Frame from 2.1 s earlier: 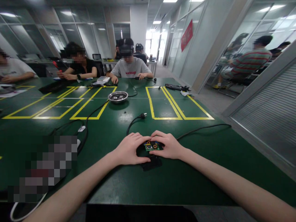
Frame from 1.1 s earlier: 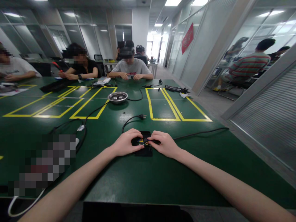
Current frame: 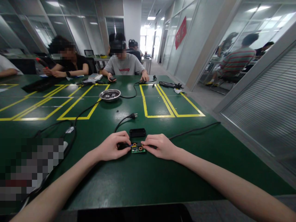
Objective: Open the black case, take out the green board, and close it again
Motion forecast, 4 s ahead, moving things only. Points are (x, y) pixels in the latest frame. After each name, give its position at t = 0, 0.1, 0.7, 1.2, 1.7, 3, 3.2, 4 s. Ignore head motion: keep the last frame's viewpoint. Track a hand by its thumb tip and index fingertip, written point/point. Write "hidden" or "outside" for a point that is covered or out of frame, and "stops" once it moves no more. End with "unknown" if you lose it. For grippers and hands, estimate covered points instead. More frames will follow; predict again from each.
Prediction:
black case top cover: (137, 133) (137, 133) (137, 133) (137, 133) (137, 133) (136, 139) (137, 142) (137, 147)
left hand: (130, 148)/(131, 149) (130, 147)/(131, 149) (129, 146)/(129, 148) (129, 145)/(128, 147) (128, 145)/(129, 148) (134, 154)/(138, 133) (134, 153)/(139, 136) (135, 155)/(138, 144)
right hand: (143, 147)/(142, 148) (143, 147)/(141, 147) (145, 146)/(143, 145) (145, 146)/(144, 148) (145, 152)/(143, 147) (144, 147)/(137, 137) (144, 147)/(137, 138) (144, 154)/(140, 149)

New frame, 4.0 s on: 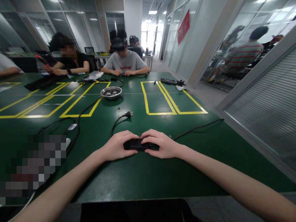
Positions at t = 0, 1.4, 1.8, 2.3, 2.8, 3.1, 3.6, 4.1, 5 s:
black case top cover: (138, 144) (142, 137) (143, 134) (144, 134) (145, 139) (144, 139) (182, 103) (181, 111) (190, 110)
black case bottom tray: (139, 149) (142, 141) (142, 138) (143, 139) (144, 143) (144, 143) (180, 106) (180, 115) (189, 113)
left hand: (136, 151)/(140, 141) (145, 137)/(137, 140) (143, 138)/(134, 138) (141, 133)/(136, 138) (142, 135)/(136, 139) (142, 137)/(135, 141) (140, 137)/(144, 131) (140, 139)/(144, 136) (140, 140)/(145, 137)
right hand: (145, 150)/(141, 146) (145, 142)/(138, 134) (143, 142)/(139, 132) (143, 138)/(140, 134) (144, 134)/(141, 129) (142, 146)/(137, 134) (179, 107)/(182, 98) (178, 114)/(181, 108) (185, 112)/(189, 107)

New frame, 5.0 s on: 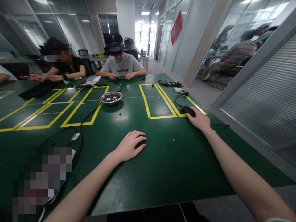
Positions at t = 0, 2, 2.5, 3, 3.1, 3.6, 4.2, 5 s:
green circuit board with power cord: hidden (194, 112) (155, 145) (154, 140) (153, 140) (148, 142) stops
black case top cover: (189, 111) (189, 110) (149, 136) (147, 132) stops
black case bottom tray: (188, 113) (185, 113) (154, 151) (152, 154) stops
left hand: (144, 145)/(148, 141) (145, 145)/(148, 141) (150, 153)/(150, 140) (147, 152)/(148, 135) (147, 152)/(148, 135) (148, 152)/(150, 137) (143, 142)/(146, 138) (142, 142)/(139, 146)
right hand: (185, 113)/(188, 107) (190, 113)/(193, 110) (156, 149)/(150, 142) (154, 144)/(153, 137) (153, 145)/(153, 139) (148, 147)/(149, 142) (149, 146)/(149, 143) (155, 140)/(154, 142)

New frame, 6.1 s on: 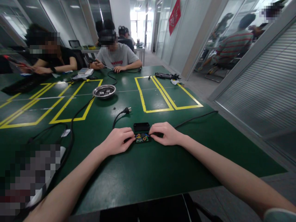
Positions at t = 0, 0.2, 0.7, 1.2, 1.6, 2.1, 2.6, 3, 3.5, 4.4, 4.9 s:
black case top cover: (142, 126) (142, 126) (142, 126) (142, 132) (142, 134) (142, 138) (144, 135) (141, 132) (141, 134) (144, 137) (165, 108)
black case bottom tray: (142, 141) (143, 142) (144, 142) (144, 142) (144, 142) (143, 142) (144, 138) (143, 136) (142, 138) (144, 140) (164, 111)
left hand: (134, 138)/(132, 142) (135, 141)/(132, 142) (143, 145)/(141, 125) (142, 146)/(142, 127) (142, 145)/(140, 133) (142, 144)/(140, 137) (143, 139)/(143, 131) (141, 136)/(141, 130) (142, 140)/(139, 133) (144, 141)/(137, 140) (143, 144)/(145, 129)
right hand: (151, 136)/(150, 138) (152, 138)/(151, 139) (149, 130)/(143, 123) (149, 132)/(145, 130) (150, 136)/(147, 133) (147, 142)/(147, 137) (146, 140)/(144, 133) (149, 137)/(141, 134) (146, 138)/(142, 131) (145, 143)/(137, 133) (164, 112)/(163, 102)

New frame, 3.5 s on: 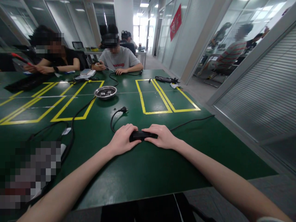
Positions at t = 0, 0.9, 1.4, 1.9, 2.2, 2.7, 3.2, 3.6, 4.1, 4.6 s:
green circuit board with power cord: hidden hidden hidden hidden hidden (186, 108) (188, 109) (191, 108) (191, 109) (156, 124)
black case top cover: (140, 134) (143, 137) (163, 110) (182, 106) (194, 104) (190, 105) (192, 108) hidden hidden hidden
black case bottom tray: (141, 139) (143, 141) (163, 113) (182, 109) (193, 107) (184, 110) (183, 110) (183, 110) (183, 110) (152, 130)
left hand: (140, 140)/(137, 134) (142, 141)/(136, 140) (141, 144)/(143, 130) stops
right hand: (144, 139)/(141, 131) (144, 144)/(136, 133) (163, 114)/(162, 104) (179, 108)/(183, 102) (189, 107)/(196, 102) (189, 107)/(190, 105) (186, 108)/(192, 103) (186, 108)/(189, 104) (186, 110)/(189, 107) (154, 130)/(150, 122)

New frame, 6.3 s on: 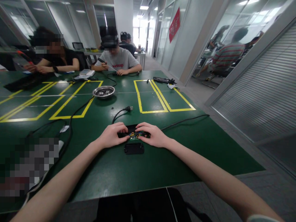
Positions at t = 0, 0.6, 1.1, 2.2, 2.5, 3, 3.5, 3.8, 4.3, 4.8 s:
green circuit board with power cord: (135, 136) (134, 134) (134, 131) (134, 131) (134, 131) (136, 129) (135, 138) (135, 139) (136, 135) (136, 132)
black case bottom tray: (134, 149) (135, 147) (135, 141) (135, 142) (135, 142) (135, 142) (135, 142) (135, 142) (136, 140) (136, 136)
left hand: (129, 136)/(127, 135) (128, 134)/(127, 135) (128, 131)/(127, 131) (130, 135)/(126, 133) (129, 135)/(126, 133) (130, 126)/(120, 132) (129, 135)/(118, 139) (129, 139)/(122, 141) (129, 135)/(126, 137) (127, 132)/(128, 133)
right hand: (139, 138)/(134, 134) (138, 140)/(134, 129) (139, 137)/(132, 126) (144, 128)/(150, 130) (144, 128)/(152, 130) (146, 121)/(157, 128) (144, 132)/(157, 134) (144, 134)/(156, 136) (144, 134)/(144, 135) (144, 132)/(145, 135)

